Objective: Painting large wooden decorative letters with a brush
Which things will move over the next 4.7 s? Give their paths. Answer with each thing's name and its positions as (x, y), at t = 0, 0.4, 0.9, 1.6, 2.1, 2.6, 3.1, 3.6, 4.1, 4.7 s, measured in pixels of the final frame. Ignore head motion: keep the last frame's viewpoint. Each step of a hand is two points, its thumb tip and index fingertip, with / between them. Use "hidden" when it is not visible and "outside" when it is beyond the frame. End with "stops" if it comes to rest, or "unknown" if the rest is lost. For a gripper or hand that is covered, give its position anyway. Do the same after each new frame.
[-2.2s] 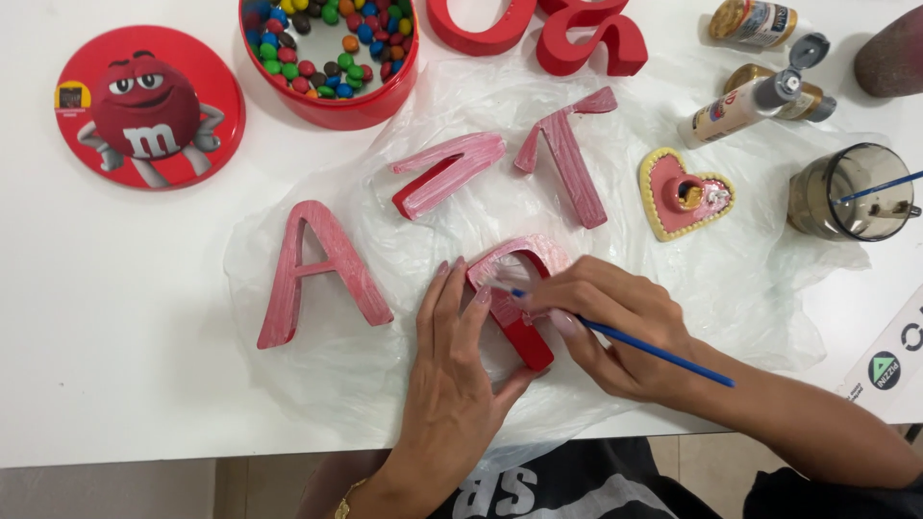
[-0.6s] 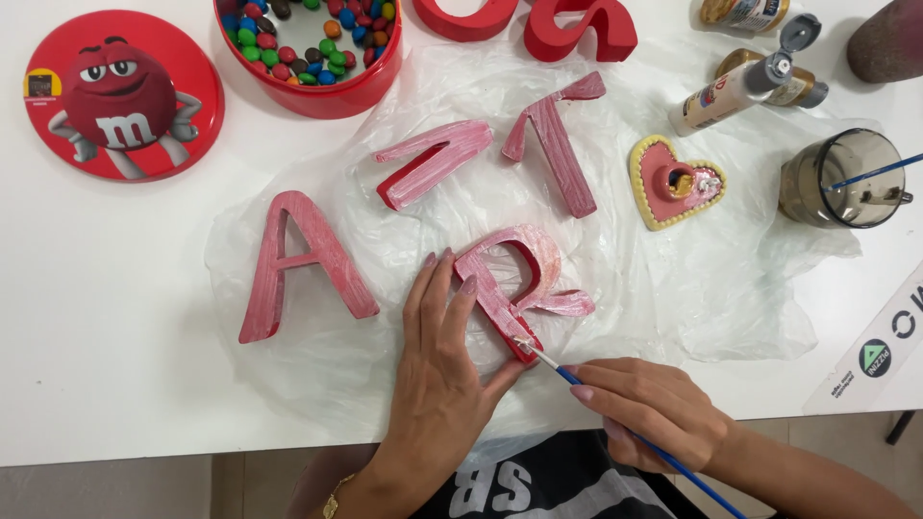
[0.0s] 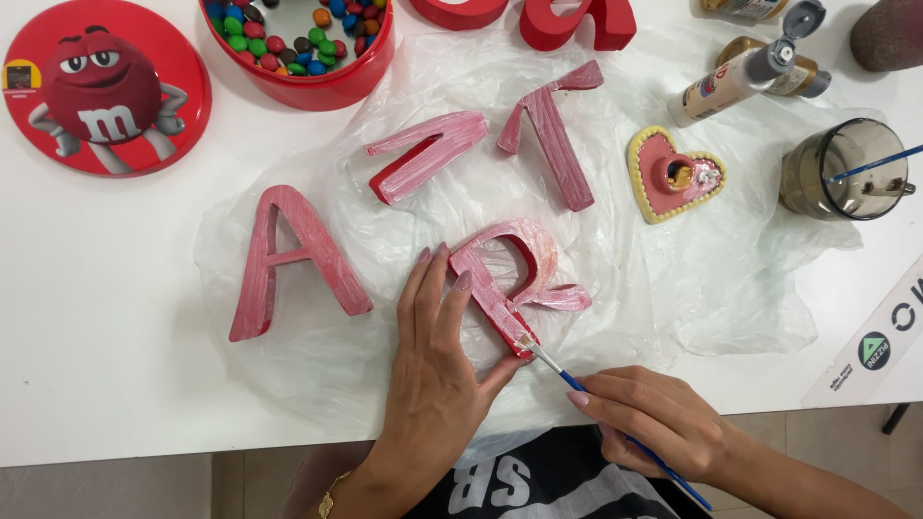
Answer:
blue paintbrush: (614, 424) (635, 422) (696, 430) (667, 306) (667, 310) (653, 300) (648, 290) (641, 287) (640, 274) (684, 273)
right hand: (605, 404)/(577, 393) (605, 410)/(581, 392) (643, 411)/(620, 393) (630, 317)/(606, 316) (622, 321)/(600, 321) (613, 310)/(591, 312) (598, 303)/(581, 303) (590, 297)/(571, 293) (586, 283)/(570, 281) (624, 279)/(608, 271)

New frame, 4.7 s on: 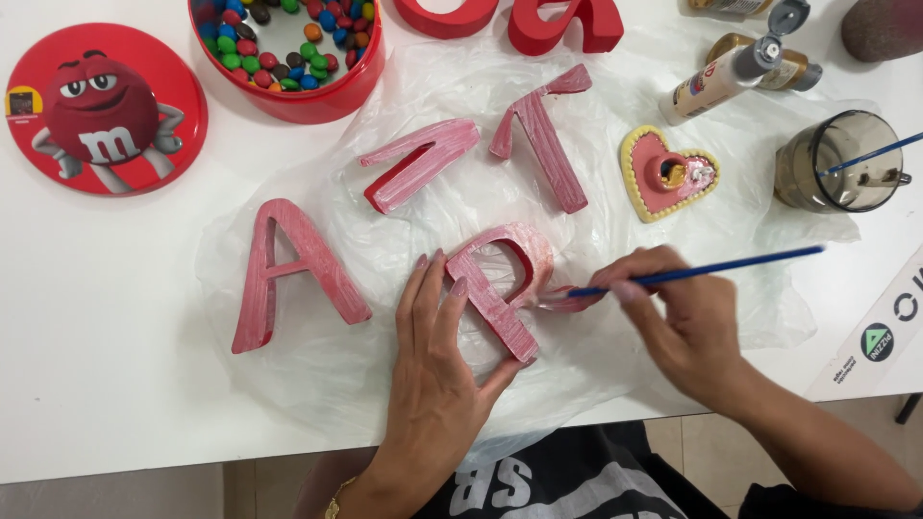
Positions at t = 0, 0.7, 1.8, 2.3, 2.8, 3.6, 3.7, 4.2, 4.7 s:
red wooden letter R: (503, 291) (506, 290) (507, 288) (521, 283) (543, 292) (545, 287) stops
blue paintbrush: (678, 274) (681, 340) (773, 285) (733, 256) (700, 362) (746, 406) (673, 397) (625, 414) (635, 441)
left hand: (529, 348)/(463, 285) (523, 350)/(467, 285) (522, 346)/(465, 288) (524, 346)/(476, 295) (505, 332)/(510, 343) (518, 327)/(520, 337) (521, 330)/(517, 336) (542, 330)/(514, 333) (529, 334)/(507, 325)
right hand: (619, 281)/(603, 274) (614, 329)/(611, 313) (699, 280)/(689, 273) (670, 270)/(648, 255) (627, 346)/(619, 329) (668, 376)/(659, 351) (627, 384)/(644, 360) (603, 400)/(597, 385) (619, 425)/(612, 422)

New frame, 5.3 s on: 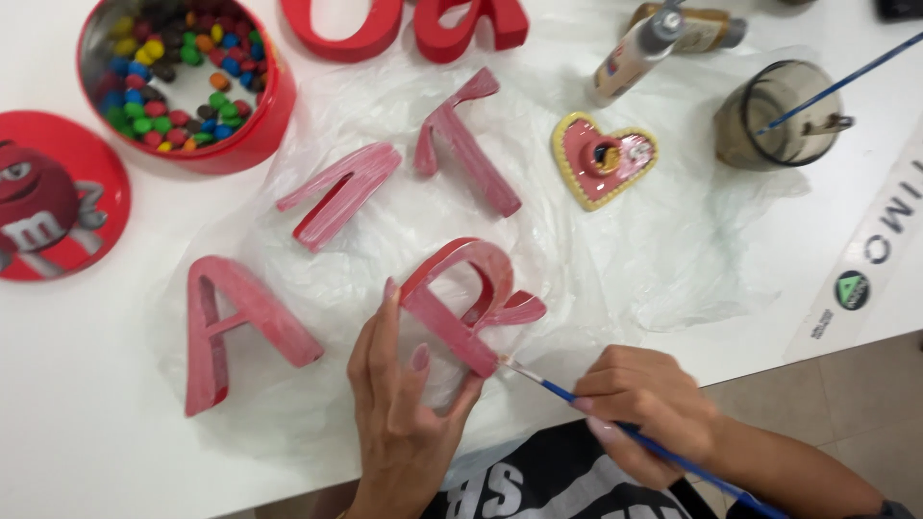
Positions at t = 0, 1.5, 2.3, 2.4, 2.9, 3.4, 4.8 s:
red wooden letter R: (466, 303) (487, 307) stops
blue paintbrush: (642, 440) (636, 358) (659, 396) (619, 389) (628, 414) (629, 393) (622, 377)
left hand: (484, 352)/(424, 351) (460, 355)/(458, 388) (461, 357)/(456, 383) (459, 346)/(456, 384) (458, 356)/(454, 380) (453, 345)/(456, 379) (440, 349)/(457, 377)
right hand: (593, 416)/(581, 411) (561, 344)/(549, 329) (569, 369)/(547, 351) (543, 367)/(530, 354) (580, 397)/(562, 384) (555, 360)/(543, 347) (551, 353)/(531, 330)

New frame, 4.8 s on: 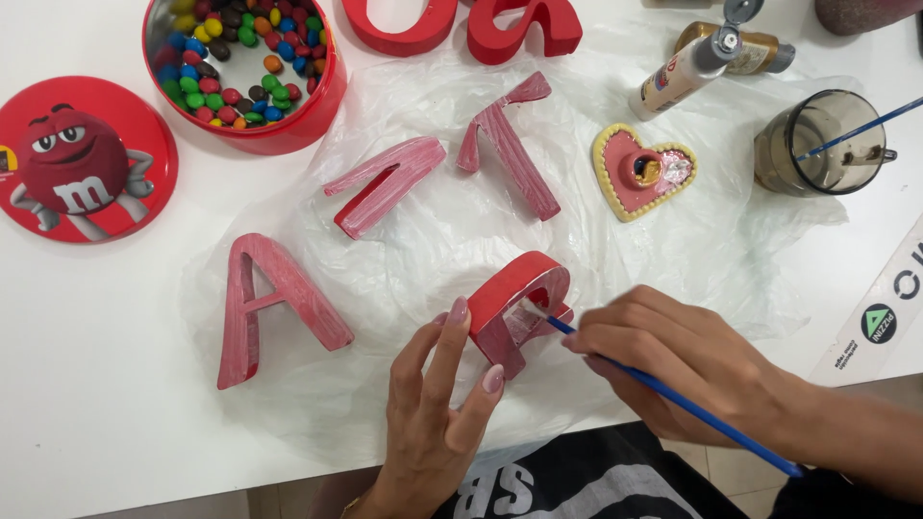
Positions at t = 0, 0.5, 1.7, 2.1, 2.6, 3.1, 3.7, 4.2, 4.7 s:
blue paintbrush: (663, 389) (667, 405) (706, 407) (721, 371) (699, 370) (703, 370) (634, 421) (725, 355) (707, 313)
left hand: (470, 347)/(494, 375) (472, 341)/(491, 374) (476, 348)/(493, 369) (478, 348)/(492, 369) (479, 350)/(493, 369) (481, 354)/(493, 370) (484, 350)/(490, 368) (494, 347)/(487, 361) (502, 353)/(475, 342)
right hand: (590, 360)/(573, 335) (582, 365)/(574, 350) (614, 368)/(598, 360) (617, 358)/(614, 336) (616, 347)/(616, 335) (603, 349)/(604, 337) (566, 369)/(576, 355) (653, 352)/(633, 332) (663, 311)/(650, 300)

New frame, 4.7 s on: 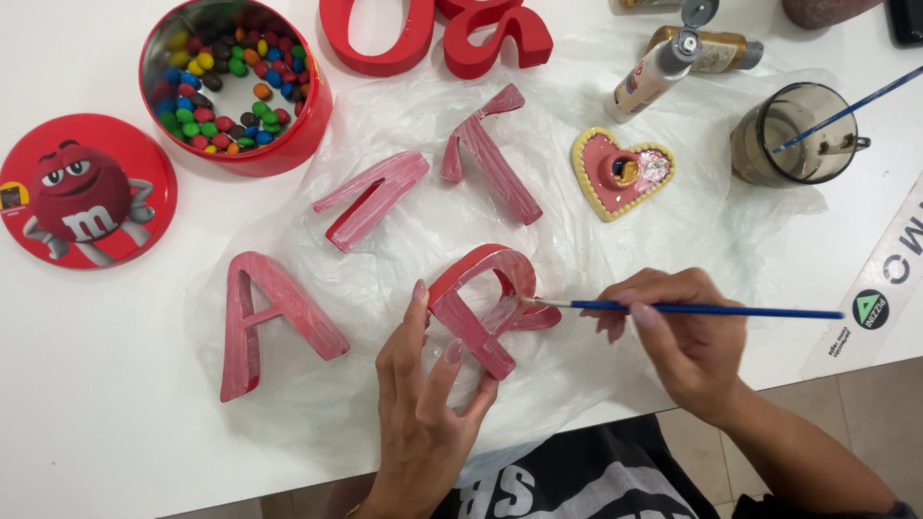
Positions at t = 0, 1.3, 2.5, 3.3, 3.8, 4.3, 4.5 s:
blue paintbrush: (681, 308) (677, 333) (696, 258) (727, 313) (686, 281) (649, 299) (677, 307)
left hand: (492, 357)/(456, 347) (499, 358)/(457, 352) (498, 355)/(455, 351) (501, 360)/(456, 345) (504, 359)/(461, 350) (512, 359)/(457, 350) (514, 361)/(459, 349)
right hand: (639, 308)/(627, 299) (630, 334)/(611, 321) (646, 262)/(641, 257) (653, 302)/(641, 284) (627, 272)/(619, 259) (591, 296)/(586, 277) (616, 298)/(609, 284)

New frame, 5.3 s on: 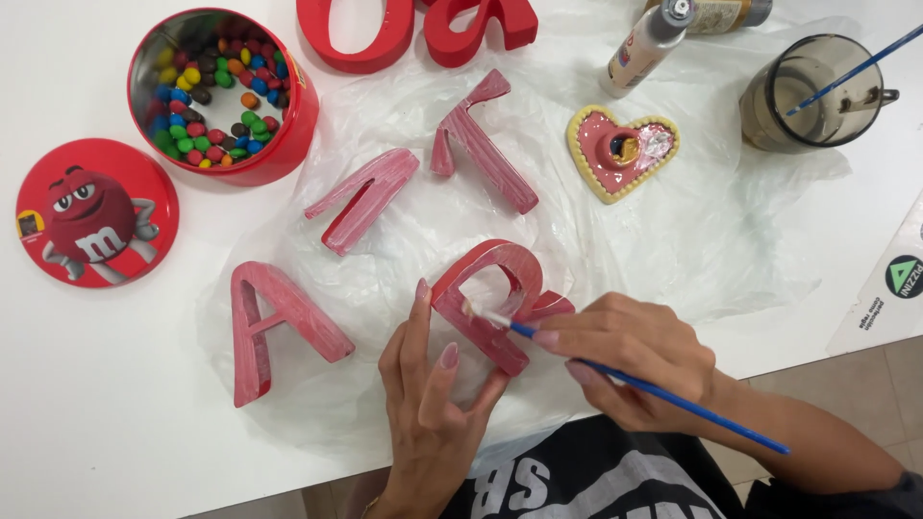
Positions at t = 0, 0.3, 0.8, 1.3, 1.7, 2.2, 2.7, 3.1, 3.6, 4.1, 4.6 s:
red wooden letter R: (496, 303) (494, 304) (494, 302) (497, 302) (495, 303) (486, 299) (495, 300) (504, 306) (493, 317) (473, 328) (479, 322)
blue paintbrush: (626, 379) (643, 434) (620, 440) (670, 427) (788, 379) (795, 150) (834, 170) (632, 418) (570, 422) (569, 415) (577, 415)
left hand: (505, 353)/(453, 351) (523, 349)/(451, 356) (519, 349)/(453, 347) (511, 351)/(455, 352) (520, 354)/(453, 341) (505, 345)/(450, 376) (488, 352)/(469, 379) (480, 360)/(486, 385) (454, 355)/(484, 395) (455, 361)/(484, 389) (451, 356)/(477, 380)
right hand: (568, 363)/(546, 335) (592, 407)/(558, 380) (598, 419)/(559, 396) (631, 393)/(594, 373) (743, 341)/(705, 324) (742, 143)/(741, 138) (818, 149)/(833, 155) (617, 425)/(596, 381) (549, 426)/(547, 377) (548, 423)/(547, 375) (578, 419)/(565, 403)

